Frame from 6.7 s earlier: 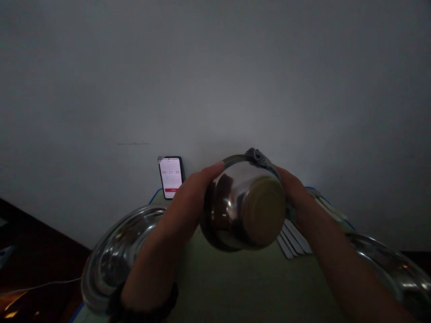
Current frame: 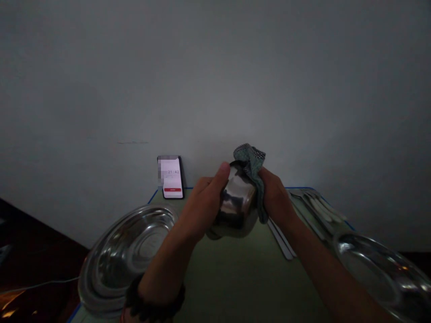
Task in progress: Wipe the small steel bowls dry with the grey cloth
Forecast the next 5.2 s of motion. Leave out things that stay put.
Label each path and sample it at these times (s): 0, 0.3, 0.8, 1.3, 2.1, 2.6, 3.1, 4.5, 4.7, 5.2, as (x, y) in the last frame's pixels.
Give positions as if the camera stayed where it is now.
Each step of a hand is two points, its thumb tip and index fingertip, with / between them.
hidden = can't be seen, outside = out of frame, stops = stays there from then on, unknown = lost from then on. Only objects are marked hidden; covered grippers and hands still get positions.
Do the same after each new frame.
small steel bowl: (234, 202) (231, 193) (207, 178) (240, 206) (223, 180) (224, 159) (213, 175) (225, 193) (219, 184) (225, 172)
grey cloth: (253, 170) (260, 168) (227, 181) (254, 171) (262, 176) (263, 175) (235, 192) (257, 167) (242, 182) (243, 184)
left hand: (230, 166)/(229, 198) (207, 157)/(215, 174) (192, 167)/(210, 162) (239, 168)/(237, 208) unknown
right hand: (256, 167)/(240, 176) (264, 163)/(244, 162) (227, 195)/(235, 160) (259, 164)/(251, 147) (263, 163)/(247, 162) (262, 181)/(274, 149) (233, 191)/(222, 167) (260, 167)/(245, 161) (246, 177)/(236, 157) (247, 174)/(237, 153)

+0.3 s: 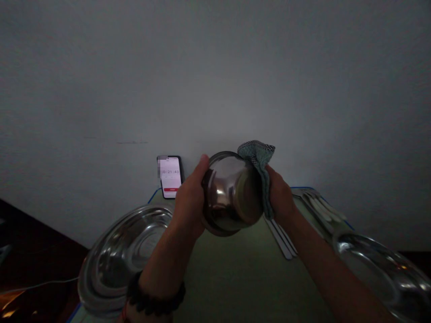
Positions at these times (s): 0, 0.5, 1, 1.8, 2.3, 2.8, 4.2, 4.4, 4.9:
small steel bowl: (231, 193) (207, 178) (239, 205) (223, 180) (224, 159) (213, 175) (224, 193) (218, 184) (225, 172)
grey cloth: (259, 168) (227, 181) (254, 171) (262, 176) (263, 175) (234, 192) (257, 167) (242, 182) (243, 183)
left hand: (207, 157)/(215, 174) (191, 167)/(210, 162) (239, 168)/(237, 208) unknown
right hand: (264, 162)/(244, 161) (226, 195)/(235, 160) (259, 164)/(251, 147) (263, 163)/(247, 162) (262, 181)/(273, 149) (233, 191)/(222, 167) (260, 167)/(244, 161) (246, 176)/(235, 157) (247, 174)/(236, 152)

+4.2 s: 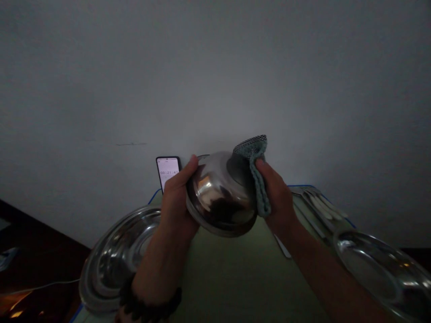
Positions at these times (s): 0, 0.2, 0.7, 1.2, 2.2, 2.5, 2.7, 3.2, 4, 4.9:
small steel bowl: (222, 193) (215, 184) (222, 172) (228, 185) (240, 170) (238, 173) (238, 175) (234, 177) stops
grey cloth: (254, 166) (238, 181) (240, 183) (265, 179) (266, 171) (264, 173) (263, 174) (258, 176) stops
left hand: (199, 156)/(211, 165) (202, 160)/(212, 161) (238, 170)/(233, 196) (239, 210)/(237, 215) (225, 180)/(220, 143) (217, 170)/(215, 145) (217, 171)/(215, 146) (211, 169)/(210, 145) stops
right hand: (257, 166)/(242, 160) (242, 176)/(232, 157) (244, 174)/(233, 152) (267, 157)/(256, 162) (263, 167)/(269, 150) (260, 168)/(266, 151) (259, 170)/(265, 152) (255, 173)/(260, 155) (253, 174)/(259, 156) (252, 173)/(259, 155)

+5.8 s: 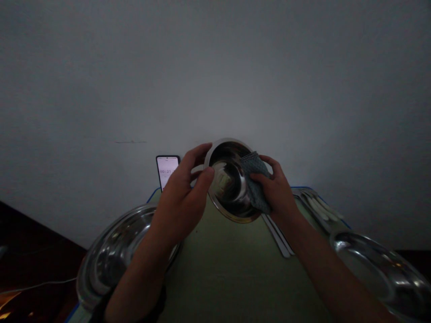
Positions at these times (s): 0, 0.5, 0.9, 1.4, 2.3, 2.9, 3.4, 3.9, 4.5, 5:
small steel bowl: (233, 180) (233, 180) (233, 180) (233, 181) (233, 182) (231, 187) (235, 190) (239, 190) (225, 176) (235, 181)
grey cloth: (256, 179) (255, 180) (255, 180) (255, 180) (255, 181) (254, 178) (275, 160) (246, 178) (218, 195) (231, 180)
left hand: (213, 167)/(213, 145) (213, 167)/(213, 145) (213, 168)/(212, 146) (213, 167)/(214, 147) (213, 168)/(214, 146) (224, 173)/(222, 154) (216, 165)/(217, 159) (225, 166)/(226, 156) (205, 155)/(210, 149) (217, 160)/(221, 152)
right hand: (250, 174)/(259, 157) (251, 175)/(259, 158) (250, 175)/(258, 158) (250, 175)/(258, 159) (250, 175)/(257, 159) (247, 175)/(252, 161) (277, 154)/(268, 158) unknown

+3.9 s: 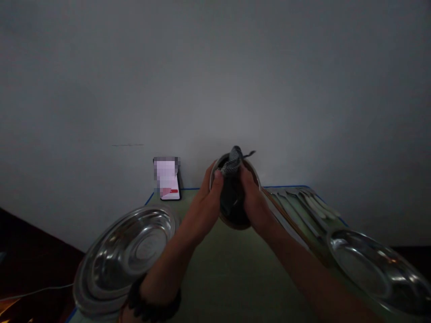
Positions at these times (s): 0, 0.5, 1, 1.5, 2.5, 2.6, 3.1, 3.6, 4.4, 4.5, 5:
small steel bowl: (235, 191) (221, 177) (231, 183) (211, 173) (267, 209) (275, 213) (310, 228) (342, 256) (381, 284) hidden hidden
grey cloth: (243, 179) (216, 196) (228, 181) (220, 198) (225, 250) stops
shallow steel bowl: (378, 270) (378, 270) (378, 270) (378, 270) (393, 269) (382, 263) (424, 252) (334, 244) (365, 258) stops
left hand: (221, 168)/(222, 158) (201, 157)/(207, 151) (213, 162)/(218, 153) (197, 155)/(200, 148) (249, 196)/(251, 190) (259, 199)/(260, 195) (292, 197)/(287, 195) (313, 209)/(310, 207) (275, 222)/(274, 215) (245, 217)/(244, 209) (175, 248)/(174, 247)

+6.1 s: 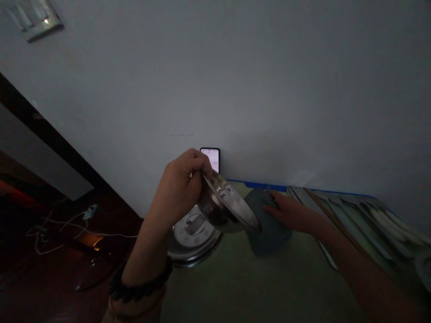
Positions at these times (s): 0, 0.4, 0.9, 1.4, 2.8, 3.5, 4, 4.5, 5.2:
grey cloth: (267, 223) (279, 180) (270, 196) (292, 175) (297, 172) (302, 163) (298, 169) (336, 144) (302, 159)
steel bowl: (226, 204) (241, 223) (271, 220) (277, 200) (285, 161) (285, 196) (269, 170) (304, 167) (299, 181)
left hand: (197, 174)/(209, 182) (216, 176)/(218, 194) (238, 181)/(242, 202) (242, 161)/(249, 153) (276, 187)/(249, 155) (274, 178)/(278, 164) (248, 176)/(239, 153) (275, 177)/(265, 147) (283, 172)/(302, 157)
right hand: (264, 207)/(266, 205) (280, 176)/(280, 173) (276, 178)/(266, 176) (280, 175)/(286, 169) (285, 168)/(281, 163) (287, 170)/(304, 171) (289, 165)/(281, 162) (321, 151)/(322, 141) (299, 170)/(295, 159)

